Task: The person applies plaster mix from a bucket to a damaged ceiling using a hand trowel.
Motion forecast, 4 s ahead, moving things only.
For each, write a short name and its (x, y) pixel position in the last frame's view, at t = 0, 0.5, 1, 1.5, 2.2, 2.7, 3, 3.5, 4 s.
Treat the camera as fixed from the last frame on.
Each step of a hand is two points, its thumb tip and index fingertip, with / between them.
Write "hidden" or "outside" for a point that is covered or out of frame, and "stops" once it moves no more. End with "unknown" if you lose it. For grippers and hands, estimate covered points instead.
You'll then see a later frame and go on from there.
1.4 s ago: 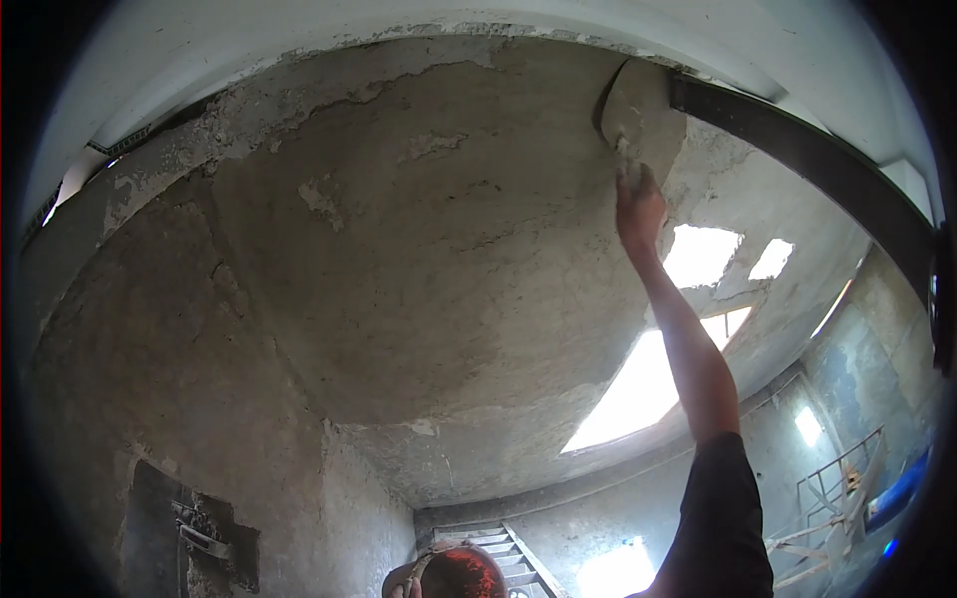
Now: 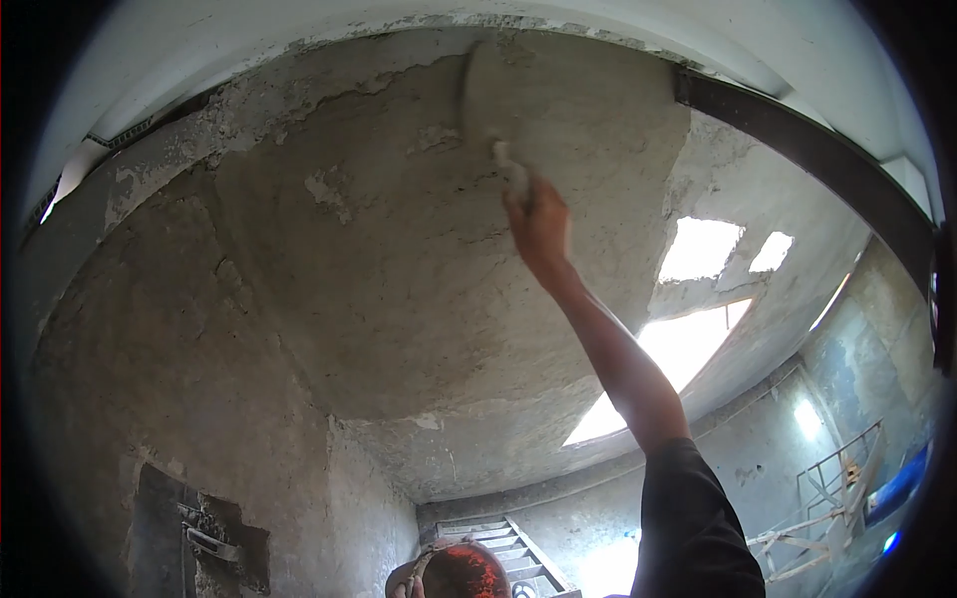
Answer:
plaster-coated hand trowel: (493, 114) (602, 107) (451, 127) (564, 103) (492, 556) (479, 587) outside outside (493, 564)
orange plaster bucket: hidden (445, 576) (430, 579) (420, 579) (422, 587) (431, 594) outside (466, 596) (433, 576)
right hand: (501, 197)/(521, 171) (595, 164)/(616, 158) (472, 206)/(493, 181) (550, 160)/(578, 145) (514, 566)/(524, 562) (517, 595)/(522, 591) outside outside (539, 596)/(523, 590)

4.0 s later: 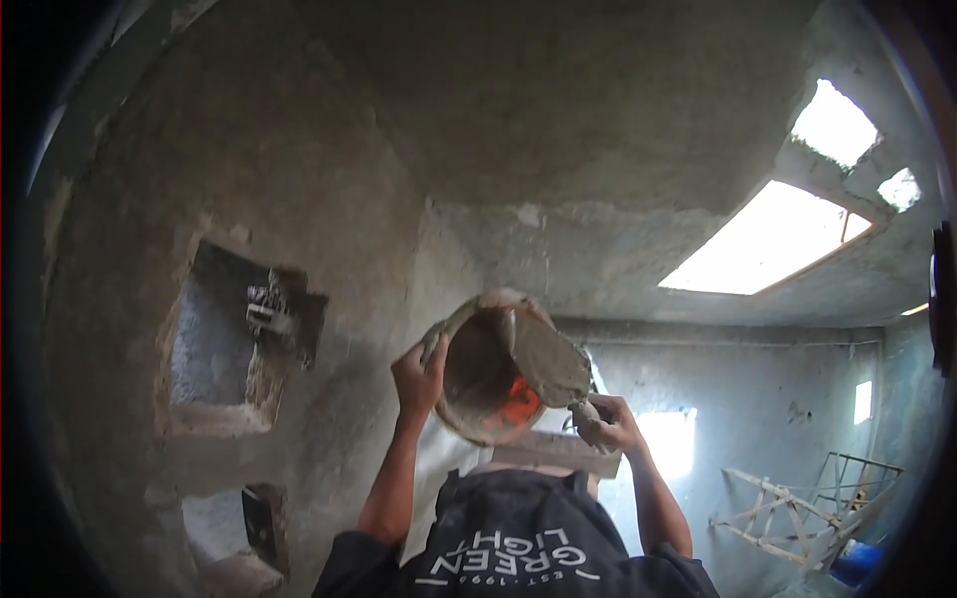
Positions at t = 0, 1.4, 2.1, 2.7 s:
plaster-coated hand trowel: (556, 371) outside outside outside
orange plaster bucket: (490, 368) (468, 376) (468, 381) (467, 386)
left hand: (445, 336)/(436, 355) (429, 358)/(424, 370) (430, 365)/(425, 379) (430, 369)/(425, 382)
right hand: (589, 425)/(575, 413) (598, 19)/outside (573, 48)/(580, 18) (576, 35)/(587, 5)

